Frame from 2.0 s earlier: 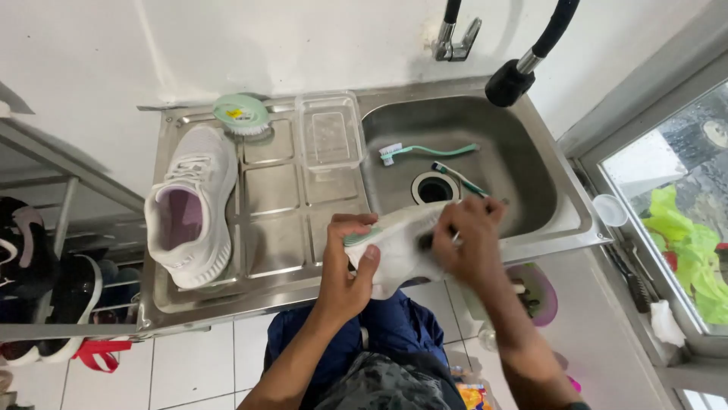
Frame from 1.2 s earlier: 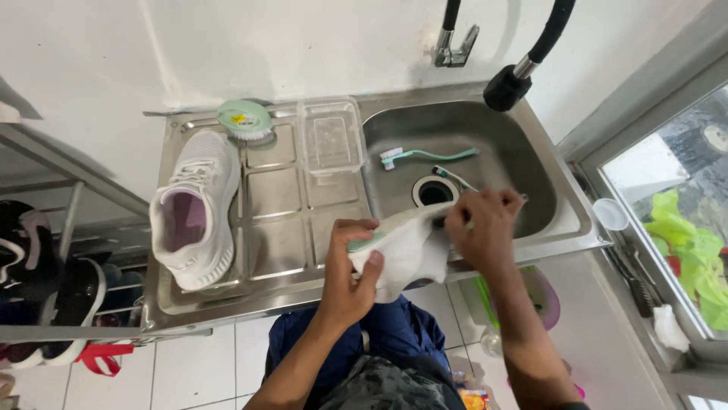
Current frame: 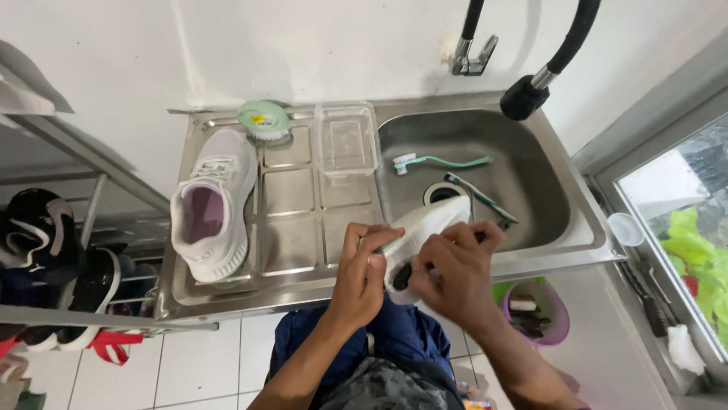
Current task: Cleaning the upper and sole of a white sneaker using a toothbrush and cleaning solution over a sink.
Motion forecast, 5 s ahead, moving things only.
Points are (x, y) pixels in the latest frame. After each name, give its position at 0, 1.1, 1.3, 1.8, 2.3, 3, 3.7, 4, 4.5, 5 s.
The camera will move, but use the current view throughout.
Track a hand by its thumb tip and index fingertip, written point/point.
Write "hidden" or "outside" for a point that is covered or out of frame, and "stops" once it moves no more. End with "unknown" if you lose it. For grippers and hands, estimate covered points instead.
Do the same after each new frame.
white sneaker: (419, 233) (422, 220) (419, 221) (405, 222) (407, 222) (413, 219) (416, 218) (415, 218) (419, 221) (413, 219)
black brush: (438, 257) (501, 184) (461, 214) (433, 214) (450, 226) (466, 240) (464, 243) (467, 244) (466, 242) (468, 263)
left hand: (374, 252)/(403, 228) (435, 273)/(391, 206) (431, 249)/(387, 193) (401, 261)/(382, 254) (400, 266)/(388, 250) (405, 240)/(392, 264) (407, 242)/(393, 263) (407, 241)/(395, 263) (408, 241)/(396, 265) (421, 240)/(405, 264)
right hand: (422, 257)/(428, 274) (518, 172)/(495, 184) (479, 203)/(459, 221) (449, 199)/(423, 220) (459, 214)/(442, 233) (438, 244)/(444, 260) (425, 255)/(437, 261) (429, 255)/(439, 265) (437, 233)/(446, 243) (432, 266)/(442, 283)

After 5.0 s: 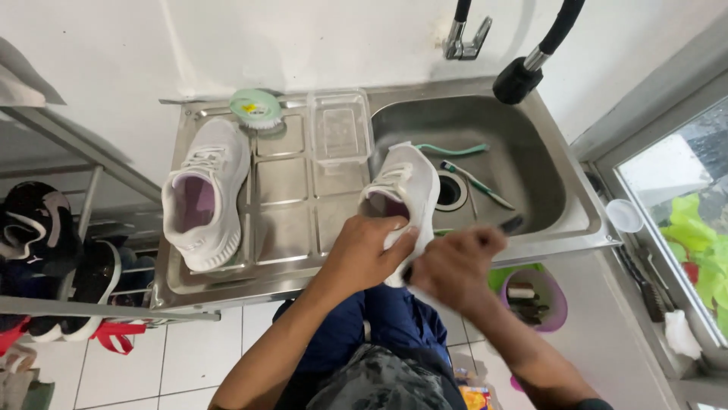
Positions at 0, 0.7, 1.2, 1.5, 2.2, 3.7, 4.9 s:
white sneaker: (404, 205) (403, 204) (405, 205) (404, 206) (402, 204) (458, 149) (444, 141)
black brush: (461, 249) (461, 253) (465, 247) (478, 245) (468, 252) (497, 45) (490, 154)
chrome faucet lever: (481, 34) (481, 34) (481, 34) (481, 34) (481, 34) (482, 25) (474, 51)
left hand: (412, 226)/(396, 250) (421, 221)/(400, 249) (418, 228)/(399, 255) (424, 224)/(402, 255) (430, 228)/(405, 258) (458, 94)/(461, 103) (436, 89)/(435, 104)
right hand: (425, 252)/(435, 269) (445, 249)/(449, 265) (449, 243)/(458, 260) (462, 232)/(468, 255) (455, 243)/(465, 266) (522, 5)/(467, 31) (473, 107)/(470, 126)

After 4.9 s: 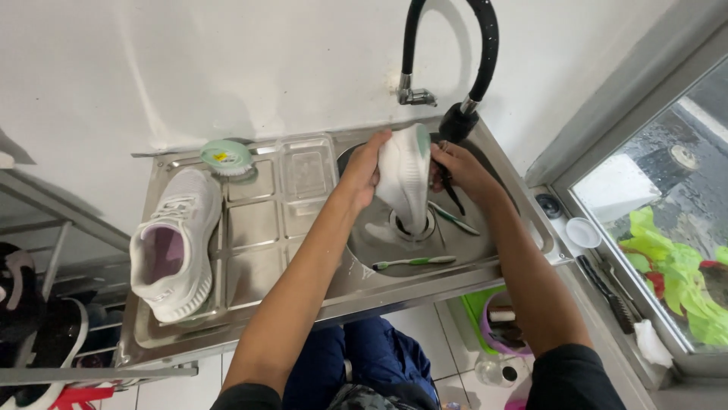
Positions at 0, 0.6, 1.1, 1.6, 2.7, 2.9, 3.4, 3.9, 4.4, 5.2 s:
white sneaker: (405, 177) (411, 179) (390, 181) (382, 198) (367, 232) (359, 231) (373, 226) (376, 231) (377, 232) (364, 226)
black brush: (448, 186) (449, 201) (460, 182) (440, 108) (324, 159) (369, 164) (430, 221) (425, 232) (426, 239) (412, 251)
left hand: (391, 133)/(393, 145) (418, 215)/(408, 195) (399, 206)/(383, 189) (370, 222)/(381, 210) (356, 224)/(362, 236) (351, 225)/(348, 243) (382, 240)/(368, 264) (380, 239)/(366, 268) (373, 242)/(355, 270) (356, 242)/(356, 264)
right hand: (427, 145)/(428, 161) (425, 143)/(416, 167) (433, 159)/(434, 159) (446, 83)/(437, 83) (327, 164)/(331, 155) (355, 166)/(364, 162) (424, 216)/(434, 218) (419, 221)/(431, 234) (412, 235)/(428, 246) (393, 248)/(411, 262)

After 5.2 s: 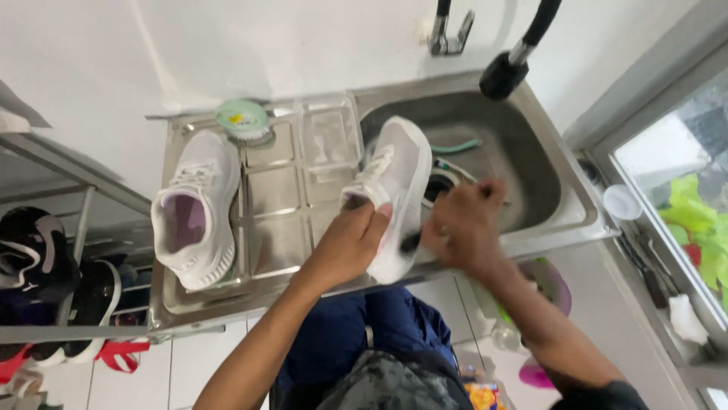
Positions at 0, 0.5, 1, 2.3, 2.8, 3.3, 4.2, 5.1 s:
white sneaker: (394, 194) (399, 196) (399, 195) (339, 207) (334, 216) (337, 215) (379, 190) (393, 187)
black brush: (444, 221) (446, 222) (450, 208) (461, 247) (467, 231) (469, 216) (475, 205) (468, 204)
left hand: (384, 211)/(383, 234) (388, 209)/(382, 236) (388, 209)/(382, 238) (387, 260)/(389, 271) (391, 263)/(373, 230) (398, 258)/(388, 224) (386, 256)/(378, 272) (394, 216)/(374, 241)
right hand: (424, 217)/(442, 233) (423, 223)/(441, 235) (425, 208)/(447, 220) (434, 244)/(443, 268) (437, 230)/(450, 248) (447, 208)/(461, 234) (464, 194)/(471, 209) (459, 213)/(454, 206)

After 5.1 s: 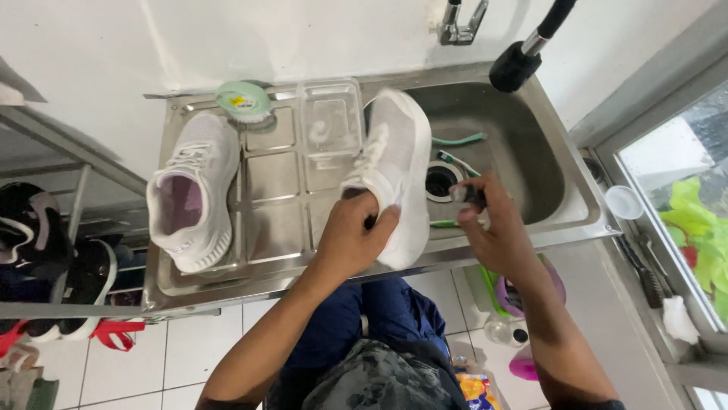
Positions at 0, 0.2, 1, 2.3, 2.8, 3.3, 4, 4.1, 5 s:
white sneaker: (395, 177) (397, 125) (411, 103) (397, 103) (409, 150) (450, 115) (446, 114) (446, 117) (446, 98)
black brush: (471, 196) (474, 194) (476, 155) (483, 130) (508, 42) (529, 101) (504, 146) (499, 150) (471, 166)
left hand: (394, 206)/(374, 231) (410, 184)/(388, 212) (423, 152)/(411, 176) (411, 159)/(401, 176) (409, 190)/(404, 202) (453, 151)/(443, 153) (455, 145)/(436, 140) (451, 152)/(434, 143) (471, 131)/(466, 134)
right hand: (461, 205)/(456, 198) (444, 202)/(449, 196) (457, 161)/(465, 156) (482, 139)/(482, 134) (513, 30)/(510, 38) (511, 59)/(510, 51) (478, 111)/(487, 109) (473, 117)/(483, 114) (478, 155)/(476, 157)

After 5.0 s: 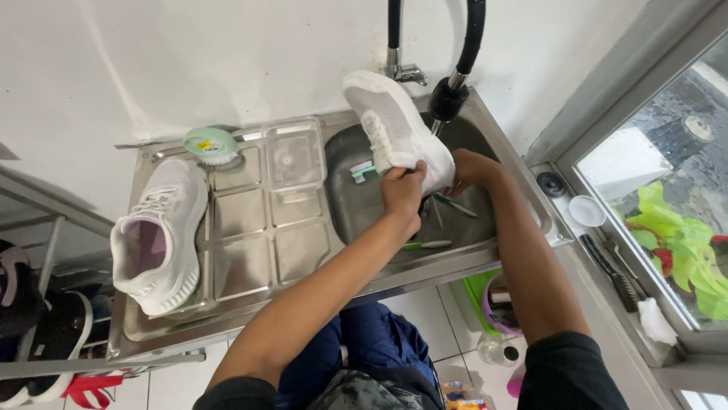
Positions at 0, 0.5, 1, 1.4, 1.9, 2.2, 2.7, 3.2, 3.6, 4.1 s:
white sneaker: (399, 131) (376, 125) (376, 179) (363, 186) stops
black brush: (423, 191) (411, 200) stops
white and lime green toothbrush: (423, 245) (423, 245) (423, 245) (423, 245) (423, 245) (431, 245) (412, 215) (423, 128) (416, 73) (425, 174)
dark green and white toothbrush: (454, 204) (454, 204) (440, 181) (423, 197) (413, 211) stops
left hand: (425, 159)/(423, 162) (391, 154)/(390, 158) (375, 211)/(375, 210) (360, 219)/(362, 210) (359, 224)/(358, 214) (358, 223)/(358, 212) (356, 226)/(357, 218) (360, 226)/(361, 221) (362, 224)/(364, 237) (360, 224)/(360, 222)
right hand: (440, 180)/(439, 181) (448, 193)/(452, 195) (457, 181)/(462, 176) (424, 188)/(429, 185) (412, 200)/(419, 200) (416, 263)/(420, 259) (412, 205)/(410, 202) (432, 108)/(427, 114) (434, 70)/(434, 82) (429, 169)/(436, 170)

